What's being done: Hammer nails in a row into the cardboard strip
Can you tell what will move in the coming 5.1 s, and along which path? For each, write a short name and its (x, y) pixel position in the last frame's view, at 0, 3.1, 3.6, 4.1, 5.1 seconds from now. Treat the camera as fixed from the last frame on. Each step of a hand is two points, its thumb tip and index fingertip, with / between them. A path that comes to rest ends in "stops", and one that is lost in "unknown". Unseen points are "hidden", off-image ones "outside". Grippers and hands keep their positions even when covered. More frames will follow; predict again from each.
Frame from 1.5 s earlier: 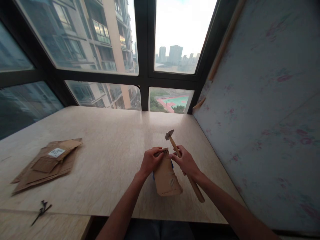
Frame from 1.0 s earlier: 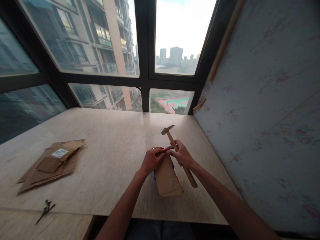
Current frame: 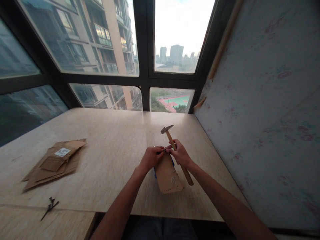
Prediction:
wooden-handled hammer: (174, 147) hidden (204, 182) stops
small dark nail: hidden (118, 172) (159, 150) (162, 151) (163, 150)
left hand: (164, 152)/(167, 153) (121, 175)/(121, 173) (159, 151)/(160, 149) (162, 151)/(162, 149) (163, 151)/(164, 150)

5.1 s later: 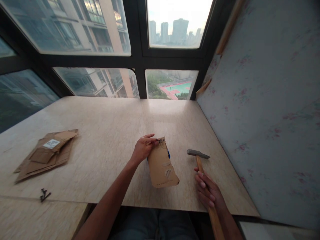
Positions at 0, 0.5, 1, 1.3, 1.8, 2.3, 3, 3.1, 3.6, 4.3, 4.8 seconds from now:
wooden-handled hammer: (202, 175) (202, 175) (202, 174) (202, 174) (203, 171) (182, 147) (184, 147) (184, 147) (179, 147) (178, 149) (182, 151)
right hand: (200, 174)/(196, 170) (200, 174)/(196, 170) (200, 174)/(196, 170) (201, 174)/(196, 170) (199, 168)/(195, 167) (173, 148)/(173, 151) (175, 144)/(174, 147) (175, 145)/(174, 147) (171, 148)/(169, 150) (170, 152)/(169, 155) (174, 154)/(175, 154)

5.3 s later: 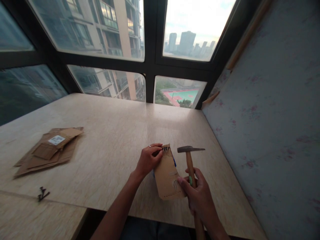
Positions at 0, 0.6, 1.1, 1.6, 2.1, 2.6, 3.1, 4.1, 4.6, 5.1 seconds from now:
wooden-handled hammer: (192, 176) (190, 177) (196, 163) (185, 158) (180, 162) (183, 161) (179, 163) (192, 177) (190, 180) (190, 178)
torn cardboard strip: (167, 175) (166, 173) (167, 172) (168, 173) (169, 173) (169, 173) (169, 171) (167, 169) stops
left hand: (162, 151)/(165, 150) (162, 150)/(164, 150) (161, 151)/(164, 150) (161, 151)/(164, 151) (162, 151)/(164, 153) (161, 151)/(164, 152) (162, 152)/(165, 154) (157, 153)/(156, 144) (156, 154)/(156, 147) (156, 153)/(156, 147)
right hand: (180, 175)/(186, 173) (178, 174)/(184, 172) (190, 163)/(185, 160) (177, 160)/(173, 161) (175, 162)/(170, 160) (176, 163)/(170, 159) (175, 164)/(170, 161) (181, 176)/(186, 171) (180, 177)/(184, 174) (180, 175)/(185, 171)

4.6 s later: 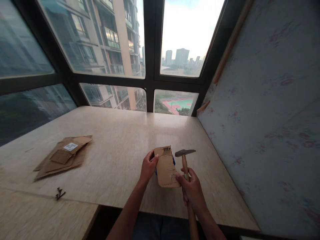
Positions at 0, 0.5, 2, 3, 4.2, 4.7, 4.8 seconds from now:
wooden-handled hammer: (186, 175) (187, 173) (176, 147) (175, 148) (203, 172) stops
left hand: (158, 155)/(157, 150) (157, 153)/(157, 149) (165, 150)/(165, 141) (165, 150)/(166, 140) (49, 216)/(43, 213) (54, 203)/(57, 201) (51, 204)/(55, 203)
right hand: (178, 172)/(181, 171) (178, 171)/(182, 168) (169, 149)/(171, 143) (168, 148)/(170, 143) (197, 176)/(196, 171) unknown

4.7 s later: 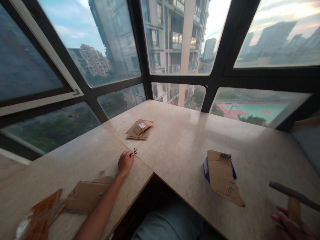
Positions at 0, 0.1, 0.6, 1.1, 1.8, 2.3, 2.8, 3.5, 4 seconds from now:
wooden-handled hammer: (291, 213) (291, 214) (292, 215) (293, 219) (293, 218) (294, 218) (294, 219) (292, 214) (252, 169)
small dark nail: (134, 153) (134, 152) (153, 145) (215, 149) (219, 153) stops
left hand: (133, 154)/(134, 154) (132, 154)/(133, 154) (154, 148)/(153, 145) (215, 150)/(215, 150) (218, 153)/(220, 153) (217, 152)/(221, 153) (218, 152)/(221, 154) stops

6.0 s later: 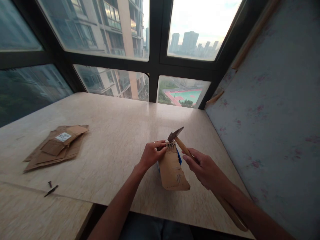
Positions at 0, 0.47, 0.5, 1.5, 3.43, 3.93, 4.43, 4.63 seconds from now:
wooden-handled hammer: (191, 157) (197, 167) (198, 167) (203, 179) hidden hidden (206, 184) (205, 184)
small dark nail: hidden hidden hidden hidden (44, 197) (30, 203) (87, 176) (126, 160)
left hand: (166, 148)/(168, 145) (162, 148)/(165, 145) (162, 148)/(165, 145) (165, 148)/(167, 143) (43, 198)/(48, 197) (29, 202)/(32, 202) (90, 180)/(90, 178) (130, 164)/(129, 163)
right hand: (185, 157)/(180, 157) (191, 165)/(185, 162) (191, 166)/(186, 162) (198, 176)/(193, 171) unknown

